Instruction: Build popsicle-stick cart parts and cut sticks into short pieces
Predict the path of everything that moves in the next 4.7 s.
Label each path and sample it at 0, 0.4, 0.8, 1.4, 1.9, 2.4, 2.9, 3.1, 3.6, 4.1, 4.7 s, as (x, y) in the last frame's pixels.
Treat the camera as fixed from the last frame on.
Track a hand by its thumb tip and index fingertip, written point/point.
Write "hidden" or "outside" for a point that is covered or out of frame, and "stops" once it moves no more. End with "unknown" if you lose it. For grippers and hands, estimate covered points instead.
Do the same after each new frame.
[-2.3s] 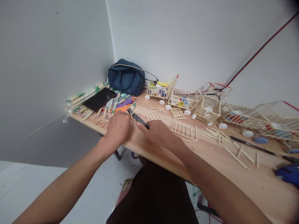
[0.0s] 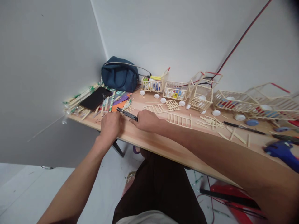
black cutting pliers: (129, 115) (130, 114) (130, 113) (131, 114) (163, 109) (199, 105) (201, 105) (208, 99) (211, 99) (208, 100) (194, 105)
bunch of short wooden sticks: hidden hidden hidden hidden (137, 119) (150, 114) (162, 110) (167, 109) (188, 123) (188, 123) (181, 124)
thin wooden stick: (152, 103) (152, 103) (152, 103) (152, 103) (152, 103) (152, 103) (155, 98) (171, 103) (191, 116) (189, 117) (183, 117)
left hand: (118, 118)/(118, 120) (120, 117)/(119, 119) (119, 115)/(119, 119) (118, 117)/(119, 122) (141, 119)/(142, 118) (149, 99)/(147, 100) (154, 101)/(151, 99) (173, 108)/(167, 107) (198, 121)/(193, 122) (198, 121)/(192, 122) (189, 124)/(183, 127)
right hand: (130, 121)/(139, 120) (129, 120)/(140, 119) (130, 119)/(140, 120) (132, 119)/(142, 120) (160, 115)/(163, 125) (195, 109)/(188, 117) (195, 108)/(188, 116) (195, 106)/(188, 110) (195, 109)/(194, 111) (192, 109)/(193, 115) (185, 117)/(185, 118)

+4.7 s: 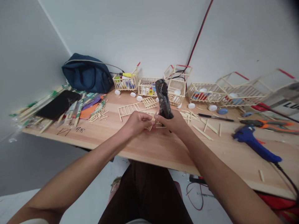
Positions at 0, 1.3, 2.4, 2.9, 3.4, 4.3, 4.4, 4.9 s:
black cutting pliers: (164, 102) (151, 105) (112, 126) (103, 124) (98, 124) (95, 118) stops
bunch of short wooden sticks: (152, 124) (139, 129) (96, 124) (88, 125) (90, 122) hidden hidden hidden
thin wooden stick: (155, 116) (143, 121) hidden hidden hidden hidden hidden hidden
left hand: (159, 123)/(155, 128) (145, 126)/(146, 130) (101, 126)/(100, 136) (88, 127)/(90, 137) (86, 129)/(89, 131) (83, 127)/(86, 124) (83, 126)/(87, 123) (81, 125)/(86, 122)
right hand: (156, 116)/(158, 117) (143, 121)/(144, 119) (106, 130)/(121, 142) (97, 129)/(115, 139) (93, 130)/(112, 136) (89, 123)/(108, 128) (90, 122)/(109, 127) (91, 122)/(110, 125)

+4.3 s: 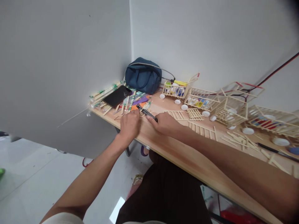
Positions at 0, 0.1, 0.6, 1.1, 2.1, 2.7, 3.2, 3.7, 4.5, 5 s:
black cutting pliers: (149, 114) (149, 113) (149, 113) (148, 112) (209, 112) (257, 118) (255, 121) (253, 122) (254, 117) (221, 128)
bunch of short wooden sticks: hidden hidden hidden hidden (200, 132) hidden hidden (225, 141) (217, 138) (206, 135)
thin wooden stick: hidden hidden hidden hidden (204, 143) (204, 143) (213, 133) (217, 141) (213, 129) hidden
left hand: (135, 118)/(136, 116) (136, 117)/(137, 116) (135, 116)/(137, 115) (137, 113)/(138, 116) (210, 133)/(204, 136) (203, 137)/(200, 141) (225, 139)/(214, 140) (239, 142)/(226, 141) (224, 137)/(222, 137) (207, 132)/(212, 133)
right hand: (146, 117)/(156, 126) (146, 117)/(156, 125) (147, 116)/(156, 123) (147, 114)/(157, 124) (204, 126)/(208, 131) (241, 124)/(236, 129) (242, 127)/(231, 130) (236, 131)/(231, 135) (234, 126)/(229, 125) (223, 133)/(221, 135)

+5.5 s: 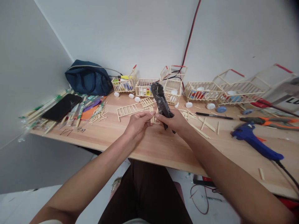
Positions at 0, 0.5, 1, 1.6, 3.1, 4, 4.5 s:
black cutting pliers: (162, 105) (159, 105) (159, 106) (155, 108) (157, 108) (114, 117) (100, 119)
bunch of short wooden sticks: (152, 116) (154, 115) (147, 113) (151, 116) (143, 118) (98, 116) (88, 120)
left hand: (157, 113)/(155, 114) (160, 113)/(158, 114) (149, 109)/(147, 110) (153, 111)/(151, 114) (148, 115)/(145, 118) (99, 119)/(102, 125) (88, 123)/(93, 127)
right hand: (155, 115)/(161, 120) (156, 117)/(162, 121) (154, 121)/(157, 118) (152, 120)/(157, 116) (153, 118)/(160, 119) (108, 119)/(123, 129) (92, 124)/(113, 132)

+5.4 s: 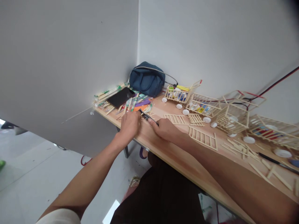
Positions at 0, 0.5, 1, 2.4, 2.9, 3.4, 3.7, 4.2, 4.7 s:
black cutting pliers: (149, 118) (149, 119) (149, 118) outside outside outside outside outside outside
left hand: (137, 118)/(138, 121) (137, 118)/(137, 121) (136, 119)/(138, 122) (196, 151)/(195, 154) (219, 158)/(216, 159) (212, 154)/(211, 151) (209, 149)/(206, 148) (173, 124)/(172, 120) (176, 130)/(177, 133)
right hand: (148, 119)/(155, 131) (147, 125)/(156, 130) (146, 122)/(156, 127) (289, 122)/(259, 131) outside outside outside outside/(292, 145) outside/(294, 143)

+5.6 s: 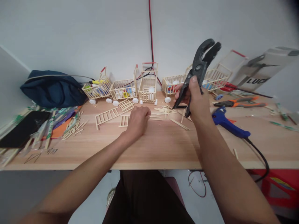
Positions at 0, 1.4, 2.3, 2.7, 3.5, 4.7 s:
black cutting pliers: (197, 72) (191, 75) (190, 75) (185, 78) (185, 81) (146, 101)
thin wooden stick: (158, 119) (158, 118) (157, 117) (134, 130) hidden hidden
left hand: (146, 116)/(150, 117) (149, 117)/(153, 120) (150, 117)/(152, 121) (125, 133)/(127, 137) (155, 122)/(154, 124) unknown
right hand: (193, 76)/(178, 90) (187, 78)/(173, 89) (186, 79)/(174, 94) (182, 81)/(172, 96) (181, 83)/(170, 96) (143, 110)/(146, 118)

